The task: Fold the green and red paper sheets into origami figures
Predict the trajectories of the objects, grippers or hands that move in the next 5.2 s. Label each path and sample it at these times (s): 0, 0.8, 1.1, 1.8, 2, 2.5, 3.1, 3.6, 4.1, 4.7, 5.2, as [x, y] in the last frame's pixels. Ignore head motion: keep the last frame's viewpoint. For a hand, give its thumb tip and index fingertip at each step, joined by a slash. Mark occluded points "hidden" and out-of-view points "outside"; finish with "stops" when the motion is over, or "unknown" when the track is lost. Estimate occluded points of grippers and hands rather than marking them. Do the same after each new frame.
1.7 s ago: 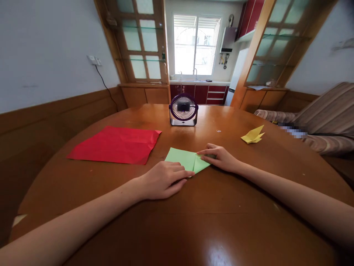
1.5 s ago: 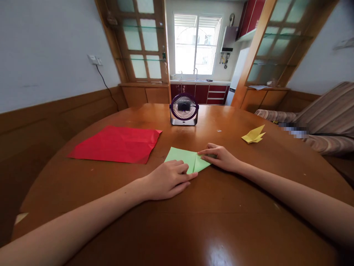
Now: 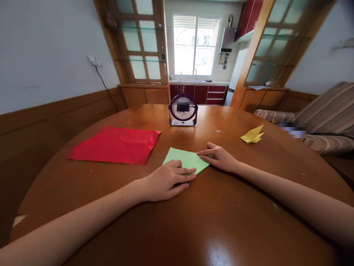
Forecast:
left hand: [188, 185]/[200, 178] [185, 183]/[193, 182] [186, 180]/[194, 175] [189, 188]/[197, 182] [189, 185]/[191, 181] [184, 182]/[192, 182] [188, 181]/[196, 177] [190, 188]/[194, 178] [190, 188]/[195, 178] stops
right hand: [201, 157]/[196, 155] [201, 158]/[196, 155] [201, 158]/[196, 156] [215, 171]/[210, 169] [218, 170]/[211, 170] [206, 160]/[207, 164] [201, 160]/[207, 160] [202, 159]/[201, 153] [202, 158]/[198, 157] stops

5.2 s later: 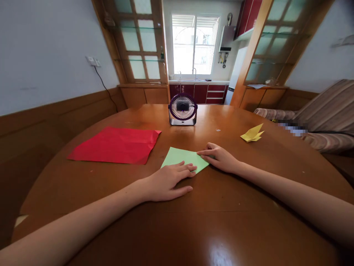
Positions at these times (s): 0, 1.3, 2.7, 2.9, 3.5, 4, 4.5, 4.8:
green origami paper: [186, 159] [187, 159] [189, 159] [189, 159] [189, 158] [188, 154] [194, 166] [194, 168]
left hand: [191, 190]/[197, 178] [193, 191]/[201, 173] [199, 184]/[202, 173] [194, 181]/[195, 179] [197, 180]/[195, 174] [185, 167]/[191, 168] [179, 164]/[181, 166] [180, 166]/[182, 166]
right hand: [202, 157]/[196, 155] [213, 173]/[205, 170] [217, 176]/[205, 171] [219, 173]/[208, 171] [221, 169]/[210, 165] [218, 175]/[208, 172] [205, 151]/[200, 150] [194, 154]/[196, 151]

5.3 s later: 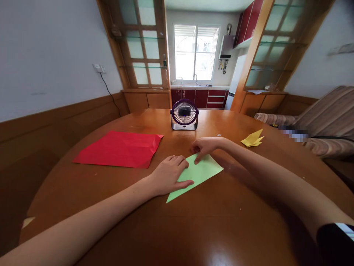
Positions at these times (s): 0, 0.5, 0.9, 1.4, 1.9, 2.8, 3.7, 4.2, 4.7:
green origami paper: [196, 173] [195, 173] [194, 173] [190, 169] [189, 172] [188, 173] [189, 172] stops
left hand: [193, 183]/[187, 169] [189, 177]/[187, 173] [189, 177]/[186, 169] [186, 169]/[187, 162] [185, 172]/[186, 166] [185, 176]/[191, 171] [185, 178]/[194, 173] stops
right hand: [196, 165]/[197, 158] [199, 159]/[198, 157] [202, 162]/[193, 159] [203, 166]/[191, 161] [203, 176]/[191, 169] [204, 179]/[190, 172] [203, 179]/[194, 176] [202, 173]/[191, 165] [202, 174]/[191, 167]

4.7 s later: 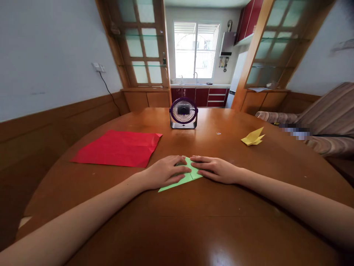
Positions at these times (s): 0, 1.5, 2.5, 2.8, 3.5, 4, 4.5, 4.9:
right hand: [200, 173]/[189, 166] [199, 174]/[189, 166] [199, 176]/[190, 167] [203, 174]/[192, 167] [217, 171]/[203, 167] [224, 173]/[210, 169] [226, 174]/[214, 171] [229, 174]/[220, 176]

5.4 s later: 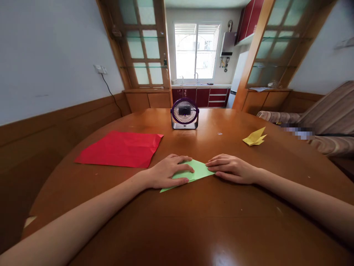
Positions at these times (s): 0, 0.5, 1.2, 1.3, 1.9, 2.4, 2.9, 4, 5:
green origami paper: [194, 171] [194, 171] [193, 172] [194, 172] [193, 171] [191, 173] [194, 178] [198, 173] [198, 172]
left hand: [189, 181]/[195, 174] [192, 174]/[195, 163] [189, 175]/[193, 165] [189, 176]/[194, 164] [190, 173]/[193, 167] [191, 182]/[192, 162] [186, 180]/[194, 168] [180, 169]/[181, 173] [184, 172]/[185, 173]
right hand: [218, 176]/[207, 172] [209, 178]/[200, 169] [216, 178]/[208, 173] [221, 178]/[213, 175] [221, 169]/[214, 168] [200, 173]/[194, 166] [204, 168]/[196, 162] [205, 175]/[198, 173] [206, 178]/[198, 173]

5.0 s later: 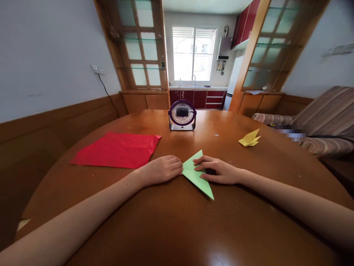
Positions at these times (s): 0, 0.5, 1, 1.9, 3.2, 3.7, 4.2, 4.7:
green origami paper: [195, 172] [197, 162] [194, 159] [196, 158] [198, 167] [195, 165] [194, 166] [189, 163]
left hand: [181, 173]/[182, 174] [181, 166]/[180, 170] [182, 164]/[180, 166] [185, 168]/[183, 166] [193, 167]/[194, 168] [191, 162]/[189, 167] [193, 168]/[189, 165] [183, 157]/[182, 155]
right hand: [203, 178]/[195, 174] [207, 172]/[197, 171] [199, 164]/[206, 168] [201, 163]/[206, 136] [198, 155]/[197, 158] [199, 155]/[197, 156] [199, 155]/[198, 156] [199, 158]/[199, 159]

